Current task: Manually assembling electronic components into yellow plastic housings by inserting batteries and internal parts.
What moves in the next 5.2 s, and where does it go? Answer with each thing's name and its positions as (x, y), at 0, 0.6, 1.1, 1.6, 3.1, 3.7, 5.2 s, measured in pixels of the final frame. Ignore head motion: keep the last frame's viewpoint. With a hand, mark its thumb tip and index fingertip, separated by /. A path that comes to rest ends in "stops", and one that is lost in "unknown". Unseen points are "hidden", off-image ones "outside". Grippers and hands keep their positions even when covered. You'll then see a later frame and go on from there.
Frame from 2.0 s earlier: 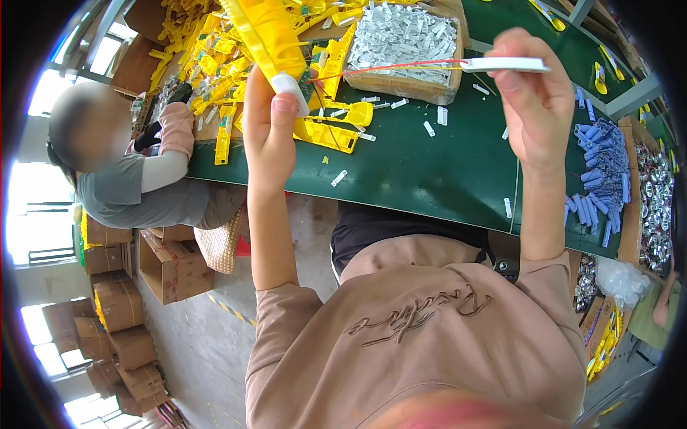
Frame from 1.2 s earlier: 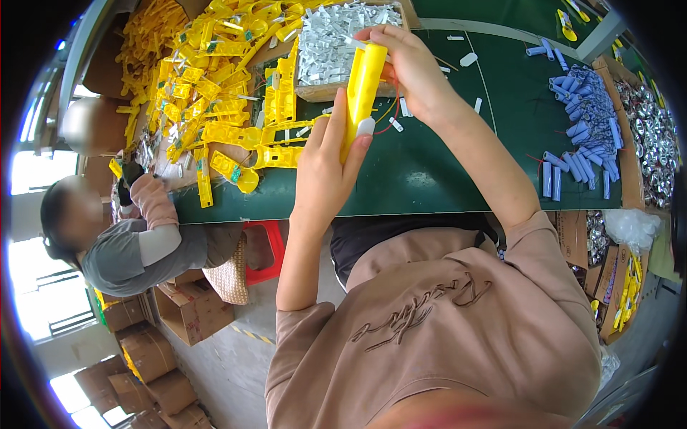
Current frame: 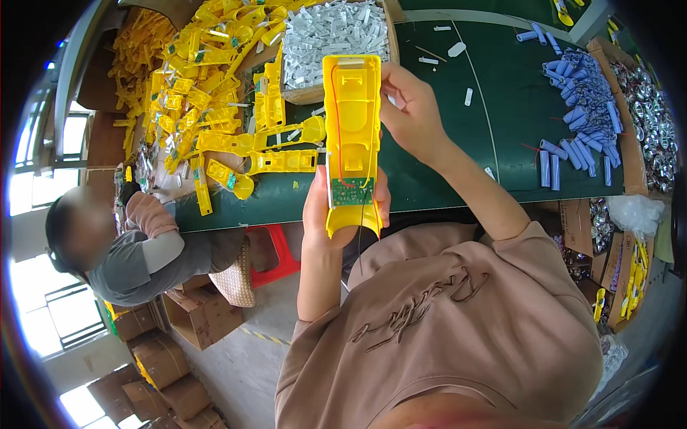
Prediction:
yellow plastic housing with circuit board: (352, 145) (363, 144) (333, 110) (300, 95) (310, 121) (317, 120) (361, 130)
small white plastic clip: hidden hidden hidden hidden (337, 75) (334, 80) (452, 51)
white wired LED module: (352, 62) (354, 75) (312, 65) (274, 51) (287, 76) (295, 73) (357, 84)
left hand: (307, 156)/(372, 132) (326, 170)/(362, 138) (333, 137)/(324, 105) (312, 106)/(299, 88) (330, 149)/(311, 119) (342, 153)/(313, 118) (366, 152)/(363, 129)
right hand: (360, 96)/(353, 75) (370, 120)/(356, 72) (348, 119)/(360, 118) (330, 120)/(337, 115) (344, 86)/(331, 70) (349, 67)/(335, 62) (463, 57)/(462, 54)

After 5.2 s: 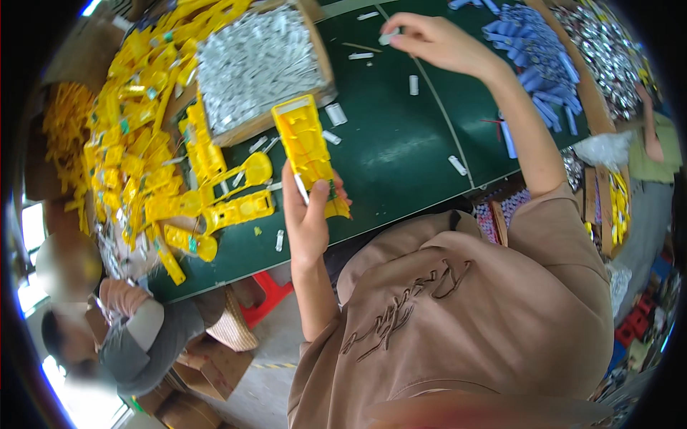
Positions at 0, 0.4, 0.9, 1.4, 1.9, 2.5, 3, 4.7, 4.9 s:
yellow plastic housing with circuit board: (309, 156) (317, 146) (311, 136) (306, 139) (302, 140) (303, 144) (297, 141) hidden hidden
yellow plastic housing with circuit board: hidden hidden hidden hidden hidden hidden hidden (147, 188) (138, 206)
blue cylindrical battery: hidden hidden (423, 33) (315, 132) (303, 129) (299, 126) (295, 133) hidden hidden
white wired LED module: (292, 105) (300, 94) (287, 74) (278, 80) (272, 84) (271, 92) (267, 92) hidden hidden
left hand: (322, 180)/(311, 153) (327, 169)/(315, 139) (328, 158)/(311, 126) (333, 158)/(302, 127) (327, 155)/(303, 127) (320, 155)/(300, 132) (318, 160)/(293, 135) (134, 190)/(122, 186) (90, 243)/(99, 212)
right hand: (402, 42)/(400, 39) (497, 29)/(499, 30) (423, 29)/(437, 32) (304, 128)/(327, 120) (294, 124)/(316, 118) (288, 126)/(285, 93) (284, 128)/(278, 85) outside outside

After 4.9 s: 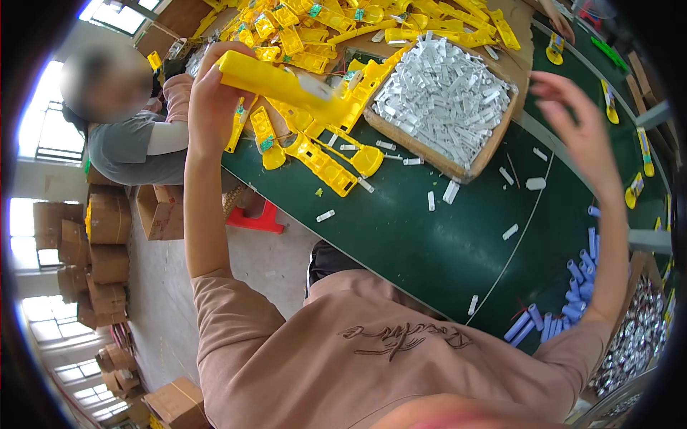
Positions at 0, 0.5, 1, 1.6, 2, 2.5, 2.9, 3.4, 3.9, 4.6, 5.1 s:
yellow plastic housing with circuit board: (281, 86) (304, 152) (273, 173) (291, 174) (308, 167) (346, 177) (380, 201) (393, 242) (375, 230) (381, 198) (382, 186)
white wired LED module: hidden hidden (355, 216) (439, 259) (478, 237) (497, 215) (424, 203) (433, 206) (414, 183) hidden hidden
left hand: (217, 63)/(248, 51) (283, 150)/(296, 84) (311, 190)/(256, 119) (271, 158)/(299, 119) (277, 144)/(314, 114) (342, 159)/(358, 139) (378, 198)/(401, 174) (384, 230)/(418, 207) (364, 206)/(402, 180) (365, 193)/(396, 181) (363, 181)/(384, 160)
right hand: (556, 107)/(544, 79) (320, 225)/(351, 142) (325, 207)/(356, 162) (440, 246)/(424, 201) (479, 244)/(454, 207) (502, 219)/(478, 198) (440, 193)/(419, 211) (460, 213)/(437, 186) (404, 214)/(405, 188) (431, 211)/(434, 181) (389, 201)/(399, 208)

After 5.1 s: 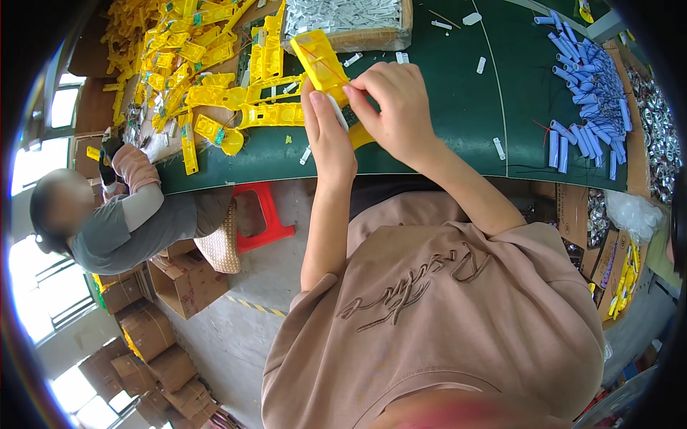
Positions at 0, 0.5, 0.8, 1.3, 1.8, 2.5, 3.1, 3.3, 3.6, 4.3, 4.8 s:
yellow plastic housing with circuit board: (333, 86) (323, 43) (345, 29) (383, 48) (389, 54) (388, 77) (365, 81) (354, 85) (347, 87) (361, 90) (363, 100)
blue cylindrical battery: hidden hidden hidden hidden (536, 19) (394, 57) (364, 67) (352, 72) (346, 75) (375, 99) (371, 104)
small white plastic clip: hidden hidden hidden hidden hidden hidden hidden hidden hidden (362, 41) (351, 50)
left hand: (313, 90)/(322, 70) (345, 53)/(321, 33) (364, 46)/(346, 23) (394, 60)/(390, 35) (399, 68)/(395, 40) (402, 93)/(391, 53) (377, 95)/(370, 67) (363, 98)/(357, 73) (358, 101)/(352, 75) (379, 127)/(350, 80) (381, 142)/(356, 91)
right hand: (348, 93)/(361, 91) (352, 73)/(362, 68) (371, 60)/(379, 56) (546, 52)/(547, 47) (538, 18)/(539, 16) (392, 45)/(384, 23) (437, 22)/(424, 1) (408, 4)/outside (386, 4)/(382, 0) (379, 42)/(369, 26) (363, 51)/(355, 37)

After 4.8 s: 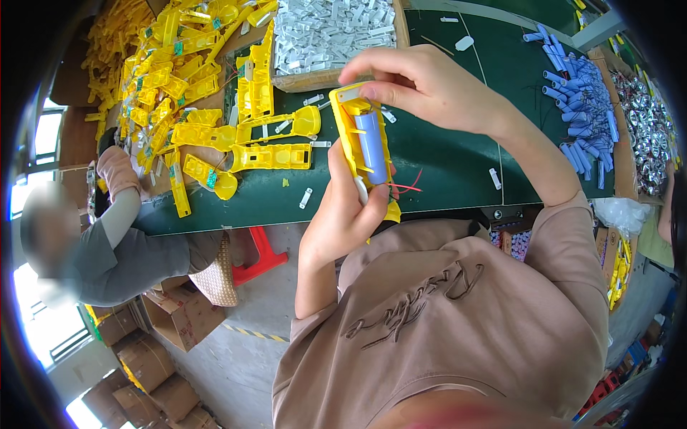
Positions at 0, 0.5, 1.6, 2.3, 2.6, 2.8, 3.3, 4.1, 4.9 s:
yellow plastic housing with circuit board: (364, 147) (379, 121) hidden hidden hidden hidden hidden hidden hidden
yellow plastic housing with circuit board: hidden hidden (154, 97) (160, 104) (158, 145) (193, 143) (174, 179) (245, 138) (368, 134)
blue cylindrical battery: (370, 148) (381, 112) hidden hidden hidden hidden hidden hidden hidden
small white plastic clip: (351, 93) (366, 59) hidden hidden hidden hidden hidden hidden hidden
white wired LED module: hidden hidden hidden hidden (297, 116) (367, 248) (422, 210) (544, 115) (400, 90)
left hand: (382, 187)/(355, 134) (390, 147)/(375, 94) (185, 100)/(169, 105) (138, 111)/(117, 120) (100, 166)/(96, 125) (86, 191)/(96, 111) (72, 257)/(68, 148) (148, 136)/(210, 51) (370, 128)/(358, 93)
right hand: (365, 95)/(355, 78) (382, 54)/(362, 65) (543, 3)/(549, 12) outside (370, 47)/(336, 25) (317, 178)/(283, 162) (379, 177)/(373, 176) (521, 141)/(500, 104) (401, 67)/(372, 54)

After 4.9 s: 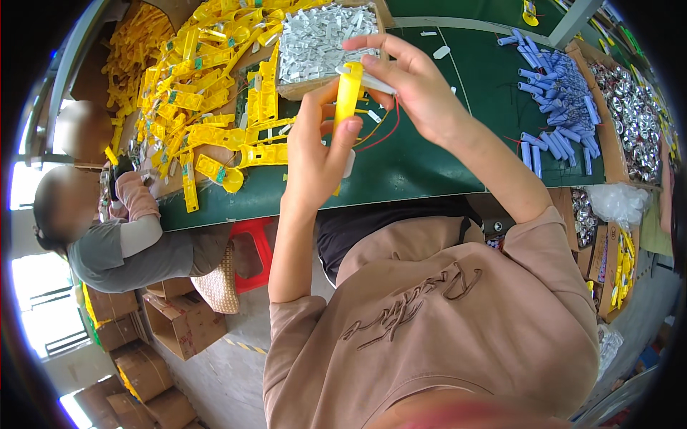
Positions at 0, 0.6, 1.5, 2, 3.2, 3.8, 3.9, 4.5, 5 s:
yellow plastic housing with circuit board: (346, 118) (377, 120) (364, 152) (357, 160) (348, 133) (315, 108) (303, 104) (296, 95) (289, 87)
white wired LED module: (368, 80) (381, 79) (362, 95) hidden hidden hidden hidden hidden hidden
left hand: (347, 112)/(338, 88) (390, 131)/(368, 90) (333, 115)/(364, 108) (337, 127)/(347, 130) (319, 134)/(337, 116) (320, 135)/(335, 102) (323, 122)/(321, 91) (300, 119)/(311, 95) (280, 108)/(305, 85)
right hand: (365, 61)/(346, 55) (400, 60)/(373, 54) (358, 109)/(352, 87) (368, 141)/(353, 133) (394, 109)/(371, 77) (368, 94)/(352, 98) (363, 98)/(347, 101) (329, 126)/(337, 115) (326, 120)/(335, 117)

